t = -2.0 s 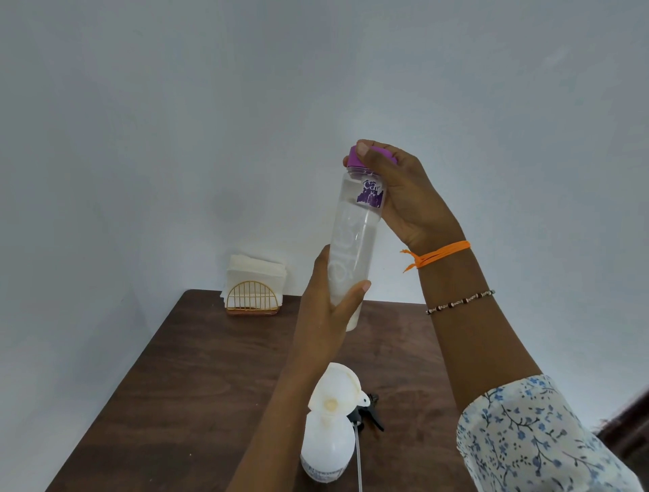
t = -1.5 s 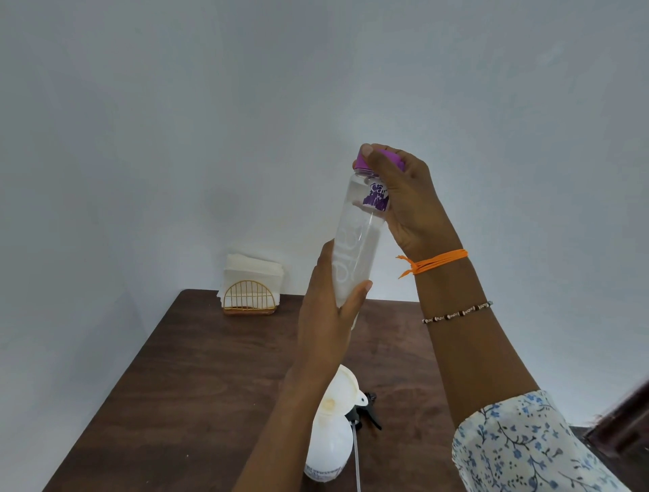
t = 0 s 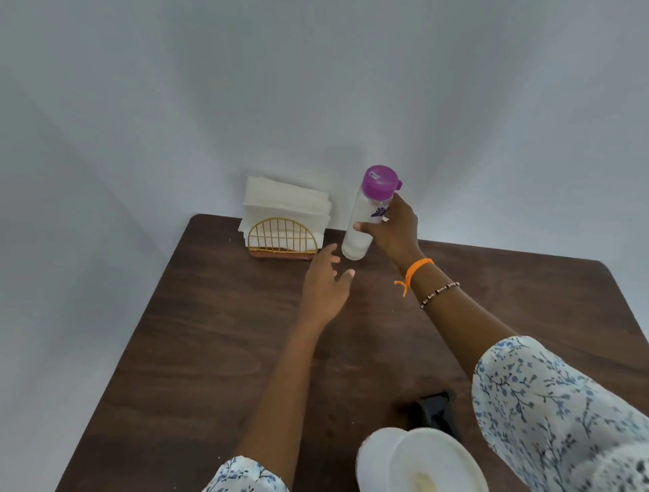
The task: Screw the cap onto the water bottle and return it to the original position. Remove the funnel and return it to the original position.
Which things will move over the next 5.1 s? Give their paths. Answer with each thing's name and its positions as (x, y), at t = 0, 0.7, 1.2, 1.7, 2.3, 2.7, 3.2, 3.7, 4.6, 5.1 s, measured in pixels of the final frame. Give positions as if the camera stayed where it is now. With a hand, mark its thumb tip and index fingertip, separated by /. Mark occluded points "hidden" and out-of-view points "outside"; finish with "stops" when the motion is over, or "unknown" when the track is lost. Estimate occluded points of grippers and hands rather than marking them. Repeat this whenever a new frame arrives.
purple bottle cap: (380, 182) (367, 181) stops
white plastic funnel: (431, 470) (431, 470) (431, 470) (431, 474) (467, 467) (470, 472) (484, 471) (486, 454) (396, 264) (394, 254)
white spray bottle body: (377, 462) (377, 462) (377, 462) (392, 475) (390, 469) (393, 476) stops
left hand: (351, 269)/(333, 240) (354, 274)/(342, 247) (363, 416)/(398, 399) outside/(429, 469) outside/(428, 475) outside/(436, 487) (418, 490)/(429, 473) (410, 480)/(417, 457) (370, 311)/(378, 304) (377, 304)/(384, 296)
right hand: (355, 225)/(372, 201) (370, 250)/(389, 230) (452, 408)/(434, 402) (458, 478)/(445, 447) (491, 476)/(474, 467) (489, 476)/(477, 468) (498, 480)/(484, 465) (498, 461)/(485, 447) (417, 266)/(415, 260) (408, 257)/(416, 244)

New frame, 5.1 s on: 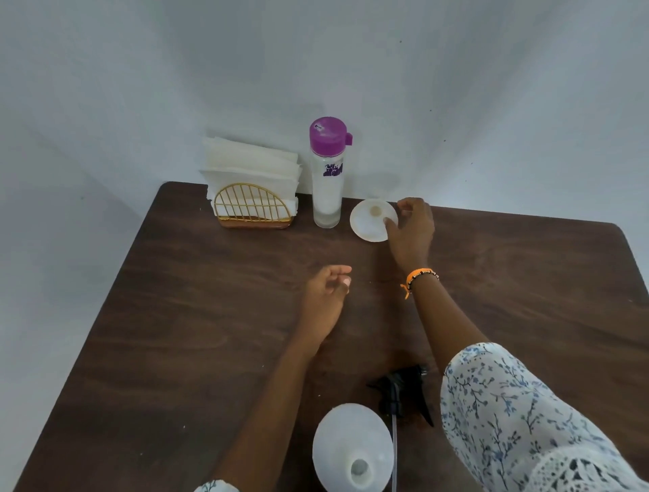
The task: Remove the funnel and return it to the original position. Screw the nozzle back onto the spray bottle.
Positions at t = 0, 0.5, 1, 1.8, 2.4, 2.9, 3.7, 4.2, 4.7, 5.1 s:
white spray bottle body: (353, 449) (353, 449) (355, 464) (356, 460) (356, 456) (356, 462) (356, 467) (354, 459) (355, 479) (351, 469)
black spray nozzle with tube: (404, 389) (404, 389) (392, 377) (472, 303) (460, 308) (363, 372) (390, 399) (370, 402) (382, 415) (379, 415)
left hand: (347, 276)/(355, 267) (344, 361)/(357, 349) (344, 471)/(356, 450) (364, 472)/(361, 451) (365, 467)/(360, 445) (368, 490)/(360, 445) (368, 486)/(368, 451) (364, 469)/(371, 447) (362, 491)/(357, 446) (352, 467)/(357, 439)
right hand: (389, 223)/(398, 208) (401, 340)/(401, 338) (378, 397)/(411, 411) (469, 375)/(468, 368) (462, 428)/(463, 395) (361, 441)/(355, 425) (374, 482)/(361, 451) (355, 477)/(342, 451) (339, 485)/(359, 476) (329, 475)/(366, 483)

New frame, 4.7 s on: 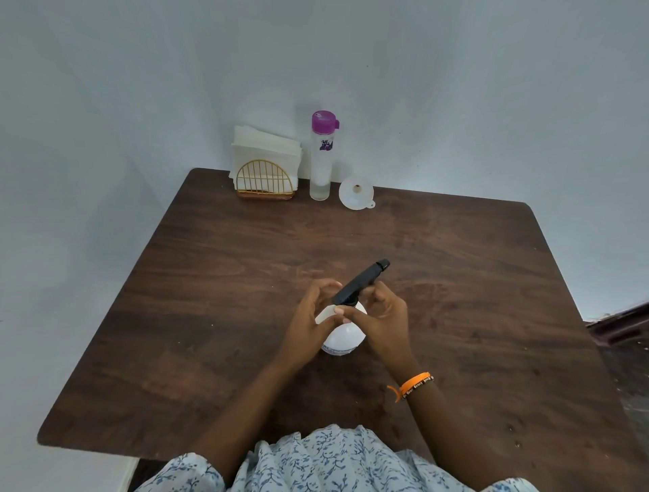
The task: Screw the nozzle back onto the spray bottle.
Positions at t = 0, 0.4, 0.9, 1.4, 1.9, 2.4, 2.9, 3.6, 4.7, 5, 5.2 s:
black spray nozzle with tube: (360, 284) (359, 284) (356, 273) (352, 269) (351, 281) (358, 284) (351, 277) (354, 275) (354, 285) (355, 273) (353, 273)
left hand: (347, 312)/(344, 285) (341, 308)/(344, 291) (345, 311)/(343, 297) (347, 314)/(344, 299) (348, 315)/(345, 299) (339, 311)/(344, 287) (341, 310)/(344, 294) (346, 314)/(340, 297) (342, 310)/(339, 286) (340, 309)/(341, 296) (339, 312)/(340, 297)
right hand: (333, 306)/(346, 293) (326, 303)/(350, 295) (346, 301)/(350, 278) (337, 292)/(345, 279) (348, 304)/(340, 287) (327, 303)/(359, 302) (334, 305)/(344, 288) (338, 302)/(342, 288) (328, 304)/(353, 300) (333, 303)/(352, 292) (338, 304)/(352, 289)

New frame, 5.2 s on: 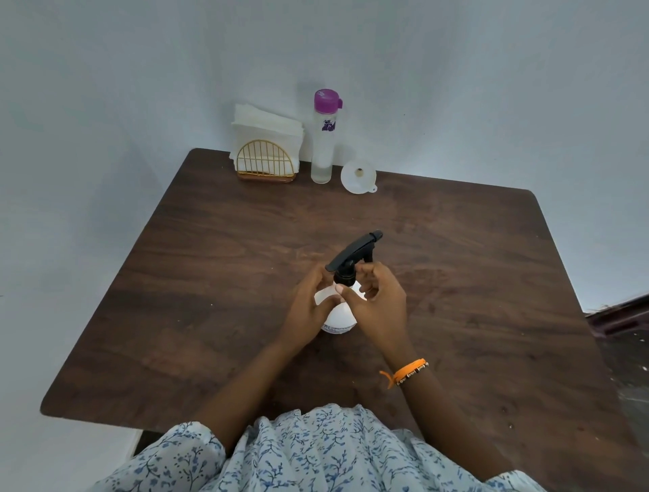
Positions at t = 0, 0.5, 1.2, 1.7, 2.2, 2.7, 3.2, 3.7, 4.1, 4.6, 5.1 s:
left hand: (338, 293)/(339, 278) (345, 293)/(340, 280) (336, 290)/(334, 266) (340, 290)/(333, 278) (337, 290)/(339, 260) (336, 288)/(337, 267) (334, 287)/(334, 269) (333, 288)/(337, 266) (334, 287)/(336, 266) (350, 294)/(354, 276) (353, 286)/(356, 277)
right hand: (337, 285)/(351, 270) (337, 274)/(349, 274) (320, 279)/(352, 277) (333, 275)/(339, 258) (329, 282)/(344, 274) (332, 281)/(348, 268) (322, 277)/(348, 267) (326, 276)/(354, 277) (336, 277)/(343, 272) (343, 279)/(340, 258) (352, 273)/(351, 265)

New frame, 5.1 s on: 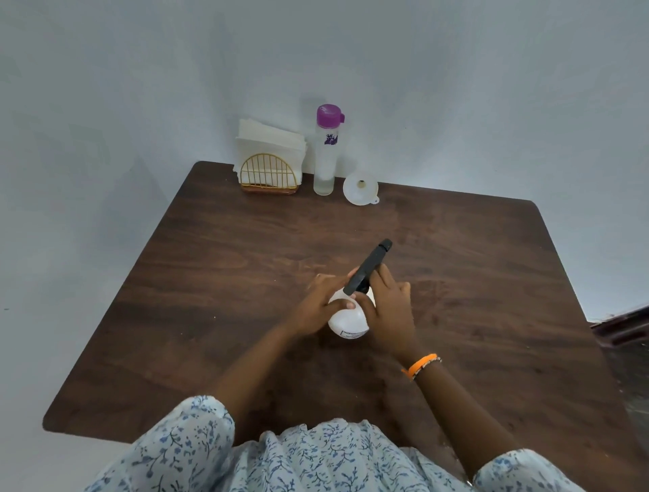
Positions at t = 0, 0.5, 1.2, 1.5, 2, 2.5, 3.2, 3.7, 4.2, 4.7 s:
white spray bottle body: (349, 318) (349, 316) (356, 322) (359, 338) (314, 350) (301, 337) (355, 349) (449, 362) (459, 365) (437, 244)
black spray nozzle with tube: (367, 268) (367, 265) (373, 257) (375, 256) (284, 271) (271, 262) (367, 268) (491, 290) (505, 287) (466, 179)
left hand: (356, 299)/(359, 290) (357, 305)/(365, 282) (368, 297)/(358, 284) (376, 304)/(365, 286) (253, 323)/(264, 314) (244, 312)/(252, 307) (319, 310)/(330, 306) (422, 314)/(436, 316) (432, 306)/(447, 305) (406, 249)/(416, 246)
right hand: (355, 287)/(354, 278) (355, 289)/(347, 272) (355, 277)/(354, 264) (350, 266)/(355, 248) (272, 269)/(271, 287) (260, 260)/(259, 280) (361, 259)/(344, 276) (487, 278)/(464, 292) (493, 277)/(480, 285) (457, 180)/(450, 184)

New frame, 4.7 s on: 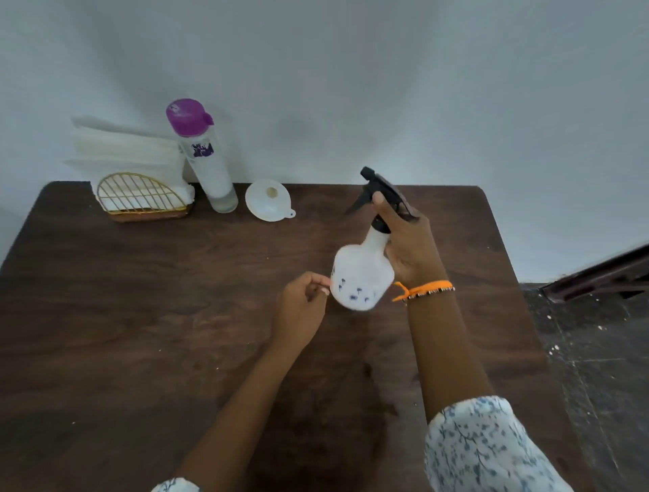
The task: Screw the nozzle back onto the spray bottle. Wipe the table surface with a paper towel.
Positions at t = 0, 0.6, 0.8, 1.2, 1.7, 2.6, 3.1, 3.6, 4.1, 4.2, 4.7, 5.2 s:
white spray bottle body: (362, 273) (341, 202) (339, 198) stops
black spray nozzle with tube: (383, 197) (346, 144) stops
white paper towel: hidden hidden hidden hidden hidden (102, 166) (99, 155) (69, 141) (63, 184) (75, 218) (117, 339) (115, 396)
left hand: (322, 289)/(333, 284) (306, 251)/(316, 246) (304, 240)/(315, 235) (301, 237)/(312, 231) (189, 256)/(196, 246) (89, 209)/(89, 199) (87, 201)/(82, 191) (84, 200)/(82, 191) (70, 215)/(50, 194) (74, 240)/(44, 213) (109, 353)/(110, 339) (104, 400)/(110, 385)
right hand: (372, 199)/(368, 200) (336, 174)/(341, 160) (335, 170)/(340, 159) (354, 187)/(365, 178) (217, 233)/(216, 227) (126, 171)/(119, 158) (126, 132)/(115, 125) (99, 99)/(87, 95) (117, 169)/(87, 156) (126, 210)/(100, 202) (123, 349)/(113, 308) (127, 383)/(113, 398)

